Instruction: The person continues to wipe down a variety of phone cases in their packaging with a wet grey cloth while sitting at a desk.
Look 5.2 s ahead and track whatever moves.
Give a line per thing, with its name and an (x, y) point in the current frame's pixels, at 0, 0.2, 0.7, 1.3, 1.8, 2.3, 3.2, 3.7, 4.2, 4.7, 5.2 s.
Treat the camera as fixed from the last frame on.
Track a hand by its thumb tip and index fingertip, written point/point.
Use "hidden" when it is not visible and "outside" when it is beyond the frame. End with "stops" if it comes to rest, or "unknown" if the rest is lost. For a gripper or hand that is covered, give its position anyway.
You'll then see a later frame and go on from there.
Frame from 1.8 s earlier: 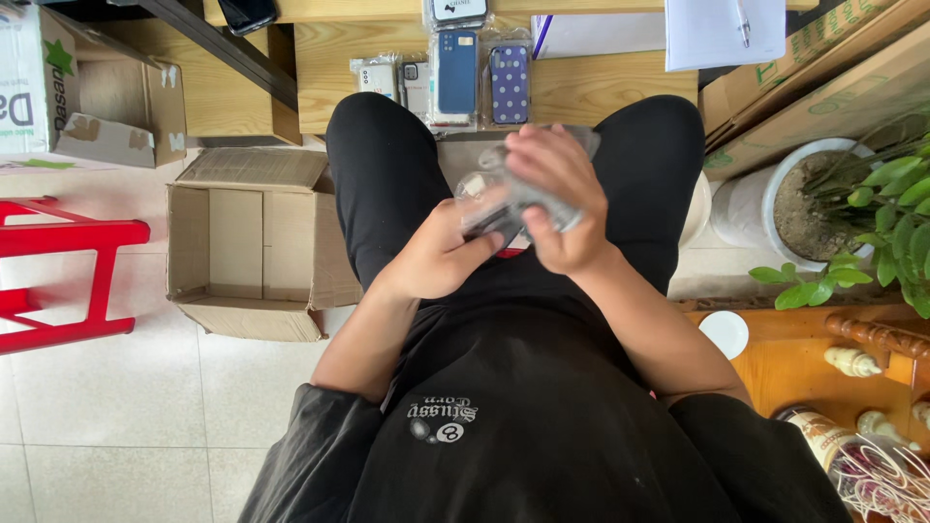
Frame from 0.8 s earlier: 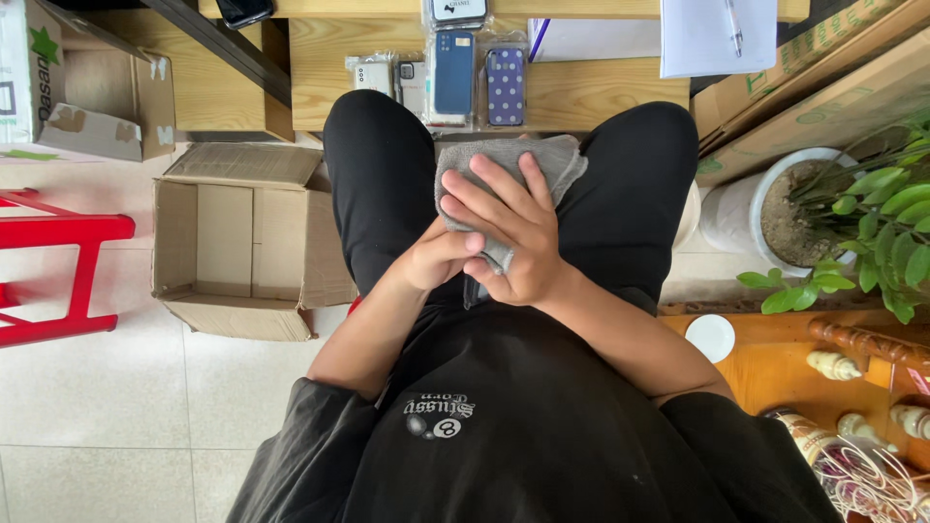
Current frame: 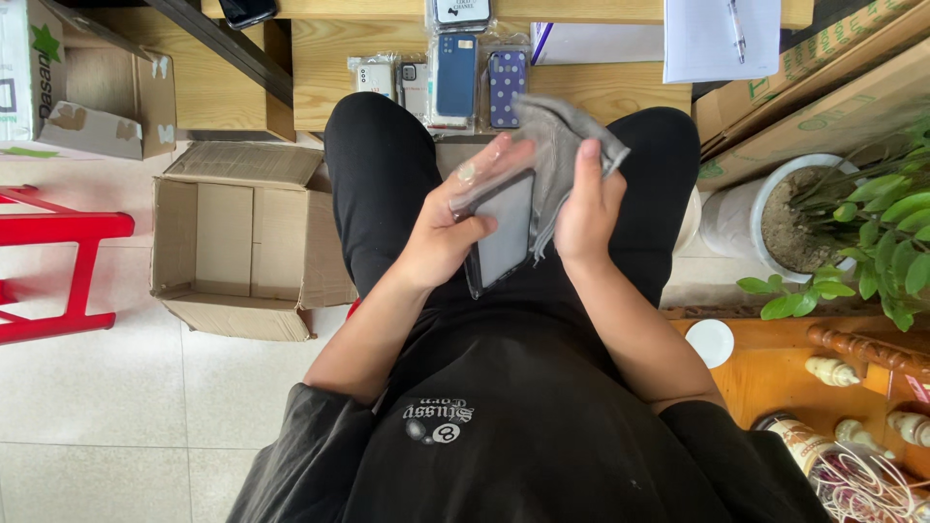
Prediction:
grey cloth: (559, 157) (521, 166) (521, 163) (522, 166) (525, 166) (554, 144) (524, 219) (486, 144) (482, 148) (478, 188) (529, 175)
black daisy phone case in clear bag: (501, 225) (494, 245) (492, 249) (484, 258) (487, 252) (487, 224) (434, 141) (481, 222) (482, 105) (462, 118) (416, 71)
left hand: (503, 227)/(506, 144) (496, 222)/(511, 155) (505, 241)/(507, 161) (499, 226)/(515, 166) (495, 245)/(505, 155) (481, 221)/(493, 122) (373, 96)/(377, 21) (423, 133)/(493, 101) (417, 135)/(474, 104) (436, 121)/(437, 67) (380, 63)/(398, 27)
right hand: (588, 159)/(567, 143) (519, 247)/(506, 169) (511, 222)/(502, 168) (503, 256)/(482, 182) (529, 214)/(519, 154) (560, 206)/(558, 128) (536, 228)/(539, 260) (465, 233)/(449, 161) (464, 228)/(447, 168) (460, 260)/(440, 213) (560, 177)/(541, 173)

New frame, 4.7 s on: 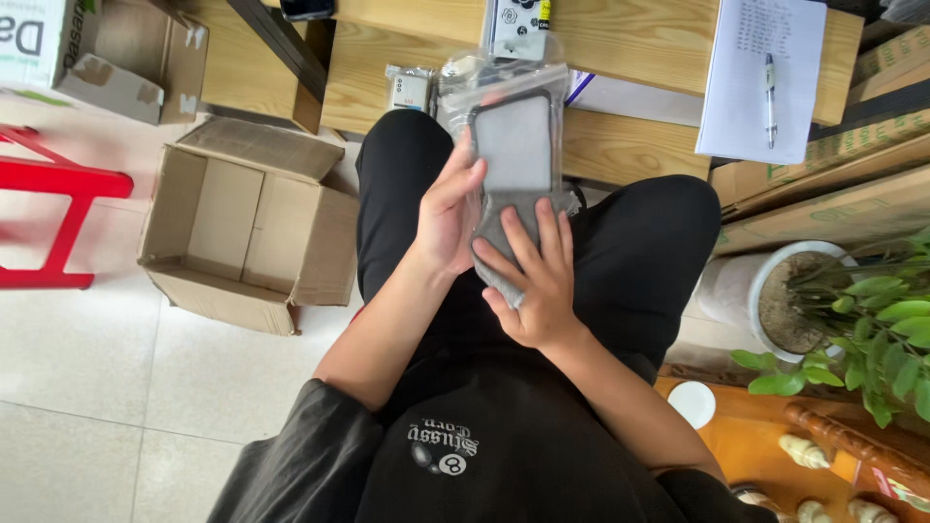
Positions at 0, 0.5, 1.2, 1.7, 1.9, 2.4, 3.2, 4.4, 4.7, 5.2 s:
grey cloth: (516, 232) (558, 220) (580, 90) (599, 72) (555, 93) (578, 113) (665, 23) (560, 79) (612, 53) (628, 58)
black daisy phone case in clear bag: (514, 163) (473, 106) (514, 13) (554, 19) (512, 17) outside (566, 97) (570, 39) (558, 147) (549, 90)
left hand: (490, 162)/(498, 109) (442, 94)/(463, 60) (491, 27)/outside (539, 32)/outside (494, 28)/outside outside (552, 98)/(562, 82) (535, 52)/(579, 51) (566, 100)/(600, 95) (533, 92)/(533, 47)
right hand: (485, 299)/(474, 249) (589, 229)/(569, 220) (579, 87)/(568, 70) (595, 92)/(597, 53) (544, 130)/(550, 86) (603, 122)/(587, 103) (651, 82)/(656, 20) (524, 138)/(532, 77) (576, 101)/(594, 38) (630, 101)/(630, 36)

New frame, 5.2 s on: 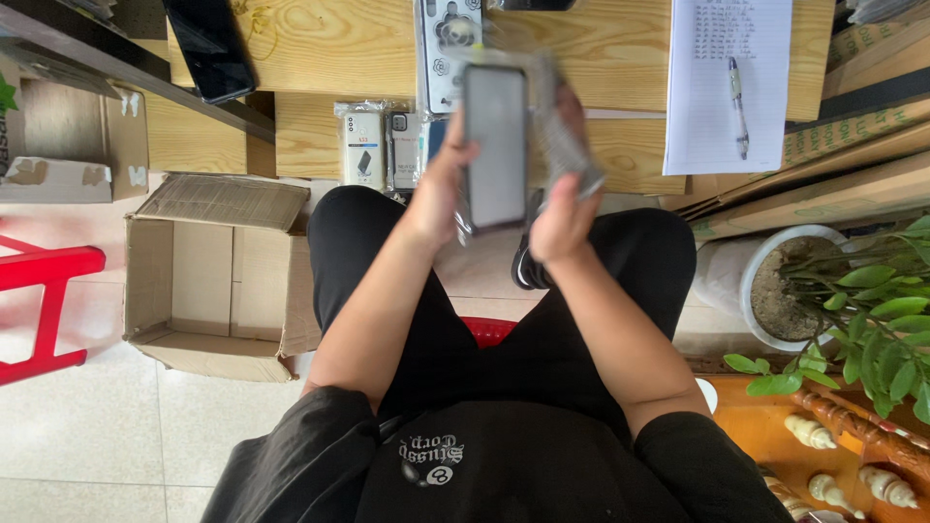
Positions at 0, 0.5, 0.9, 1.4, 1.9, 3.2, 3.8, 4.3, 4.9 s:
grey cloth: (564, 138) (462, 197) (550, 131) (520, 152) (557, 137) (613, 118) (661, 112) (667, 115) (656, 101)
black daisy phone case in clear bag: (496, 145) (464, 114) (520, 187) (505, 197) (503, 195) (447, 46) (451, 37) stops
purple polka-dot phone case in clear bag: (524, 127) (524, 127) (524, 127) (524, 127) (524, 127) (524, 127) (524, 127) (524, 127) (551, 103)
left hand: (476, 155)/(472, 99) (401, 114)/(472, 94) (516, 186)/(523, 125) (515, 219)/(531, 198) (495, 196)/(521, 135) (439, 34)/(438, 21) (461, 50)/(440, 46) (495, 165)/(495, 184) (515, 174)/(512, 179)
right hand: (570, 187)/(563, 110) (443, 260)/(429, 195) (534, 188)/(534, 107) (505, 220)/(478, 160) (578, 132)/(550, 125) (677, 104)/(633, 92) (753, 91)/(701, 63) (753, 93)/(706, 72) (737, 83)/(689, 69)

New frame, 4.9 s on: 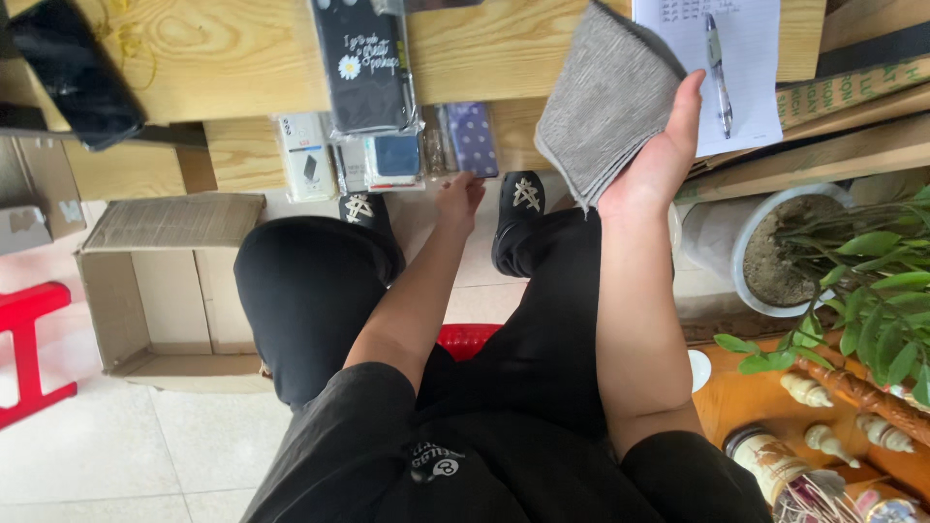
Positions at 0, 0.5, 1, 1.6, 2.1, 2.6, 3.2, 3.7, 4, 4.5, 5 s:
grey cloth: (607, 105) (642, 93) (510, 337) (541, 331) (435, 447) (480, 344) (399, 443) (396, 444) (486, 368) (395, 500) (442, 479)
purple polka-dot phone case in clear bag: (471, 138) (472, 319) outside outside outside outside outside outside outside outside outside
left hand: (474, 169)/(472, 174) (484, 292)/(465, 258) (449, 362)/(428, 323) (418, 356)/(386, 279) (417, 427)/(412, 338) (342, 385)/(309, 286) (399, 389)/(435, 328) (298, 376)/(286, 299) (357, 380)/(297, 290) (440, 433)/(429, 401) (439, 474)/(454, 476)
right hand: (700, 82)/(645, 59) (721, 98)/(677, 60) (474, 321)/(484, 312) (582, 360)/(558, 325) (418, 488)/(418, 443) (512, 357)/(517, 323) (373, 501)/(344, 452) (400, 500)/(372, 459) (516, 390)/(513, 338) outside/(345, 493) outside/(425, 456)

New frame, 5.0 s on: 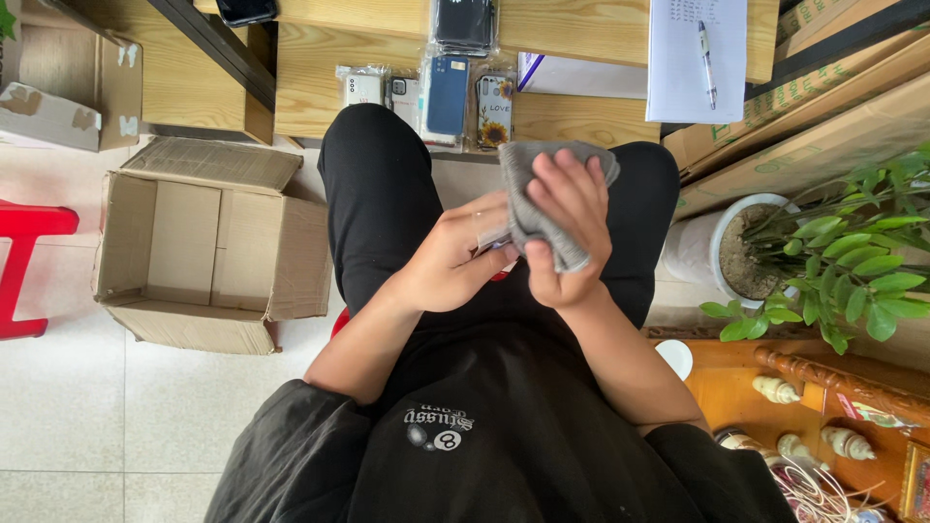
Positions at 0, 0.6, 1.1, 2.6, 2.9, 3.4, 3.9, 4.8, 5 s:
grey cloth: (549, 192) (563, 190) (572, 183) (516, 197) (539, 183) (582, 180) (544, 176) (544, 179) (523, 181)
purple polka-dot phone case in clear bag: (497, 240) (502, 266) (505, 256) (491, 287) (505, 283) (511, 257) (507, 276) (503, 266) (492, 297)
left hand: (517, 254)/(541, 233) (514, 236)/(525, 152) (517, 245)/(528, 158) (509, 241)/(522, 195) (517, 261)/(530, 177) (513, 248)/(515, 156) (477, 268)/(528, 170) (472, 181)/(526, 170) (455, 155)/(520, 143)
right hand: (534, 249)/(533, 185) (547, 282)/(542, 196) (572, 198)/(567, 148) (493, 265)/(477, 197) (522, 229)/(528, 170) (607, 215)/(599, 189) (521, 229)/(537, 152) (512, 262)/(511, 179) (475, 262)/(479, 182)

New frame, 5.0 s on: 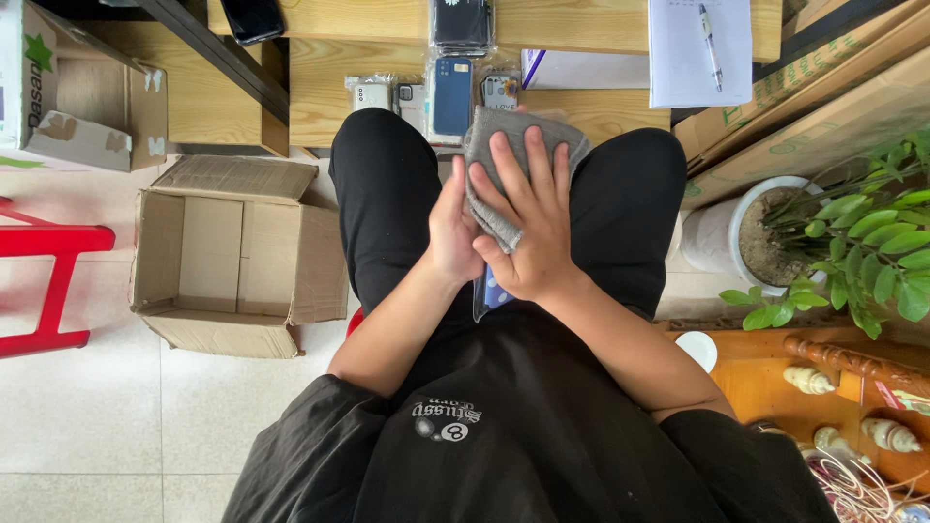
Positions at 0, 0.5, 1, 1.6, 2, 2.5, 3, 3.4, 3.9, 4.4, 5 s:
grey cloth: (517, 167) (510, 198) (505, 209) (571, 207) (519, 177) (490, 233) (517, 254) (589, 163) (550, 190) (583, 160) (580, 199)
purple polka-dot phone case in clear bag: (494, 283) (508, 151) (501, 143) (492, 177) (508, 206) (478, 130) (439, 114) (509, 175) (498, 157) stops
left hand: (451, 146)/(514, 131) (430, 147)/(504, 111) (468, 164)/(473, 106) (485, 181)/(460, 116) (460, 189)/(497, 182) (435, 119)/(440, 66) (370, 108)/(401, 73) (502, 197)/(498, 151) (481, 179)/(479, 131) (508, 200)/(507, 182) (504, 204)/(501, 204)
right hand: (475, 249)/(474, 171) (484, 269)/(475, 207) (476, 280)/(464, 221) (624, 225)/(613, 217) (499, 265)/(476, 193) (483, 308)/(454, 266) (530, 261)/(519, 249) (590, 183)/(600, 156) (541, 183)/(526, 173) (589, 151)/(575, 151) (569, 170)/(553, 168)

